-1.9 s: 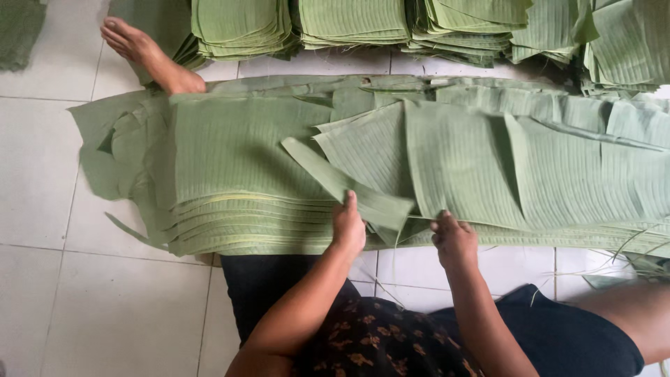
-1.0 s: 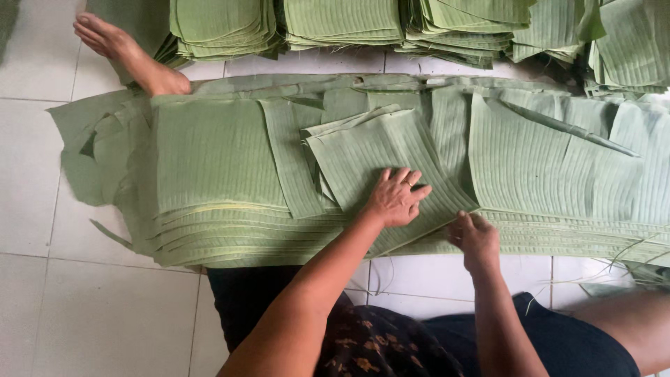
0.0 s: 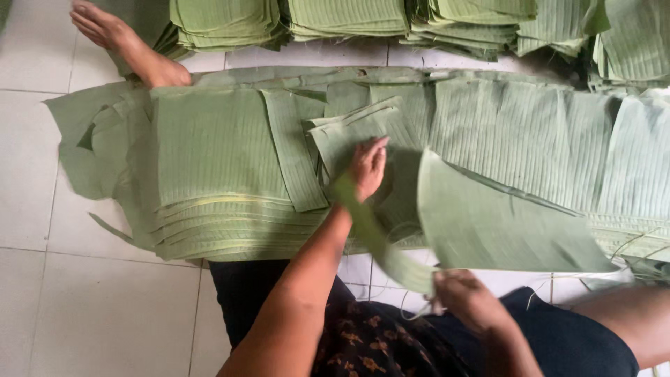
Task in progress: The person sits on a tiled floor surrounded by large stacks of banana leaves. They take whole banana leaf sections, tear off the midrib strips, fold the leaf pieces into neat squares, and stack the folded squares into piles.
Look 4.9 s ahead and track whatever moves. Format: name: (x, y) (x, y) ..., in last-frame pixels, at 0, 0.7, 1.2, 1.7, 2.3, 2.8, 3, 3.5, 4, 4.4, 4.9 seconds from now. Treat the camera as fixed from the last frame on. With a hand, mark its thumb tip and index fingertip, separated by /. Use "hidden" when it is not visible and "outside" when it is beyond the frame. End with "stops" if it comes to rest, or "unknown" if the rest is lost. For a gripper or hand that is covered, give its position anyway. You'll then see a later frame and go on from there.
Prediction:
torn banana leaf section: (492, 225) (418, 170) (476, 157) (399, 174) (394, 177) (337, 149) (340, 148) (352, 141) (345, 120) (407, 154) (480, 172)
thin curled leaf offcut: hidden hidden hidden (475, 223) (449, 206) (435, 233) stops
left hand: (389, 143)/(394, 132) (409, 195)/(419, 178) (402, 176)/(409, 152) (401, 161)/(403, 137) (376, 180)/(383, 178) (325, 155)/(319, 165) (325, 157)/(319, 163) (342, 149)/(332, 158) (347, 118)/(335, 128) (374, 144)/(366, 150) (390, 161)/(382, 138)
right hand: (441, 275)/(436, 295) (446, 206)/(441, 209) (448, 195)/(442, 194) (612, 265)/(600, 263) (412, 241)/(410, 237) (511, 224)/(539, 210) (437, 224)/(445, 206) (402, 224)/(404, 208) (395, 214)/(396, 201) (427, 199)/(427, 178) (491, 196)/(490, 197)

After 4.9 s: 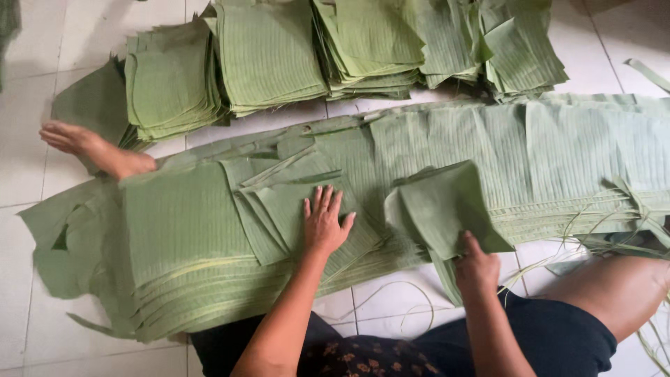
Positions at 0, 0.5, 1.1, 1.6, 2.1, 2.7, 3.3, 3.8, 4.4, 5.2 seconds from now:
torn banana leaf section: (450, 207) (510, 39) (513, 55) stops
small stack of banana leaf squares: (304, 215) (304, 215) (304, 215) (316, 222) (335, 231) (360, 244) (412, 199) (537, 189) (359, 212) (58, 96)
left hand: (352, 215)/(339, 193) (353, 220)/(340, 194) (356, 222)/(343, 195) (307, 250)/(283, 238) (316, 250)/(294, 243) (330, 230)/(337, 223) (374, 268)/(373, 280) (346, 260)/(338, 241) (319, 254)/(322, 252) (47, 124)/(49, 122)
right hand: (467, 232)/(467, 232) (514, 57)/(515, 58) (417, 202)/(416, 192) (362, 221)/(373, 212) (375, 255)/(374, 253) (392, 234)/(391, 218) (437, 245)/(437, 235) (570, 240)/(561, 238) (377, 263)/(382, 251) (293, 242)/(299, 211)

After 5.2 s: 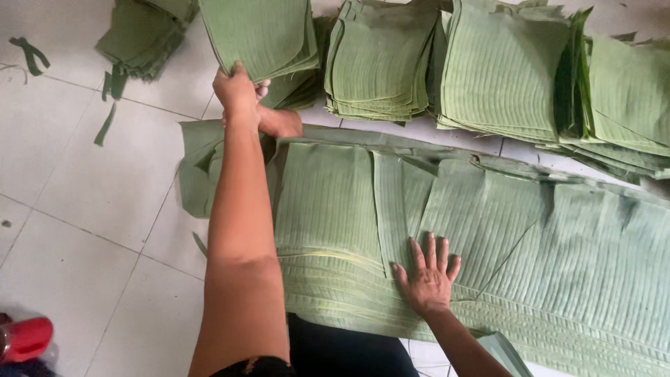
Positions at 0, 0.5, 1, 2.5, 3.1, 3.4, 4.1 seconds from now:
small stack of banana leaf squares: (260, 37) (295, 57) stops
narrow banana leaf strip: (390, 213) (390, 213) (577, 299) hidden hidden hidden hidden
thin curled leaf offcut: (505, 354) (505, 354) (505, 354) (483, 359) hidden hidden hidden
long banana leaf: (576, 246) (576, 246) (576, 246) (576, 246) (576, 246) (659, 271) (635, 278)
left hand: (241, 61)/(241, 58) (294, 110)/(281, 97) (473, 262)/(471, 236) (475, 269)/(473, 239) (456, 278)/(458, 259) (459, 270)/(461, 269) (470, 310)/(491, 292)
right hand: (395, 268)/(414, 239) (394, 269)/(412, 249) (628, 364)/(624, 348) outside outside outside unknown

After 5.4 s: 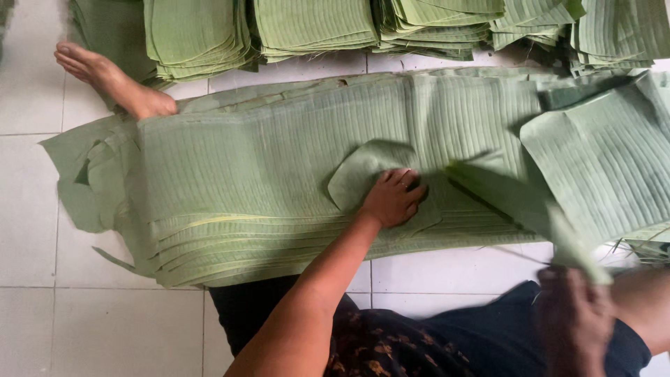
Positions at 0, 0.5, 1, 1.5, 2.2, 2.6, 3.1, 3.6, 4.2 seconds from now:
long banana leaf: (586, 173) (507, 147) (531, 139) (545, 138) (544, 164) (522, 166) (501, 165) (476, 162) (465, 165)
dark green banana leaf strip: hidden hidden hidden hidden (439, 220) (414, 225) (299, 170) (286, 176) (286, 176)
left hand: (417, 206)/(425, 186) (361, 153)/(350, 136) (398, 192)/(401, 166) (412, 202)/(423, 186) (420, 175)/(428, 166) (397, 200)/(409, 202) (299, 152)/(280, 136) (398, 180)/(397, 152) (401, 191)/(409, 168)
right hand: (560, 269)/(547, 270) (399, 256)/(396, 260) (492, 301)/(489, 292) (456, 207)/(457, 213) (436, 257)/(431, 266) (414, 263)/(408, 264) (434, 264)/(416, 260) (394, 251)/(398, 265) (460, 316)/(457, 314)

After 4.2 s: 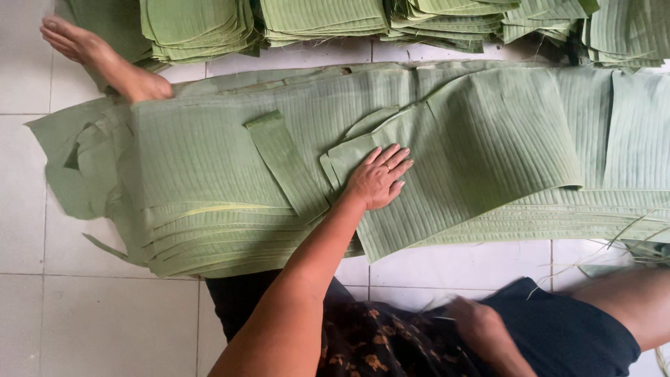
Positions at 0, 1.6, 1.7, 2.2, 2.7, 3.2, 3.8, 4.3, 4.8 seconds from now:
long banana leaf: (466, 159) (492, 171) (464, 162) (446, 159) (443, 156) (597, 175) (565, 154) (565, 154) (559, 161)
left hand: (401, 184)/(410, 160) (379, 123)/(368, 104) (373, 125)/(364, 106) (399, 182)/(406, 157) (422, 204)/(437, 192) (430, 198)/(436, 165) (411, 174)/(411, 143) (411, 191)/(414, 163) (418, 198)/(416, 160)
right hand: (454, 309)/(452, 307) (451, 270)/(434, 271) (406, 266)/(396, 270) (469, 303)/(461, 297) (477, 210)/(470, 213) (583, 252)/(583, 238) (386, 259)/(384, 261) (522, 302)/(521, 292) (472, 216)/(466, 224)

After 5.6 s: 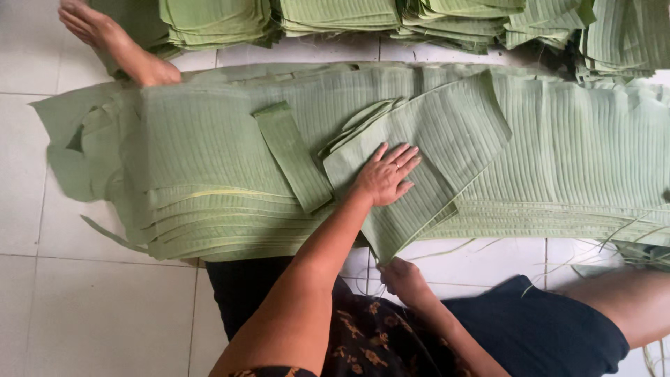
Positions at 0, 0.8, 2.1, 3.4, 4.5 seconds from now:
small stack of pale leaf squares: (356, 131) (356, 131) (356, 131) (367, 175) (405, 157)
small banana leaf square: hidden hidden (402, 197) (399, 183) outside
left hand: (414, 183)/(420, 154) (416, 196)/(427, 183) (411, 185)/(415, 156) (364, 237)/(358, 247) (357, 216)/(358, 211)
right hand: (385, 268)/(388, 278) (451, 194)/(457, 195) (523, 286)/(523, 285) (448, 184)/(457, 176) (615, 15)/(612, 15)

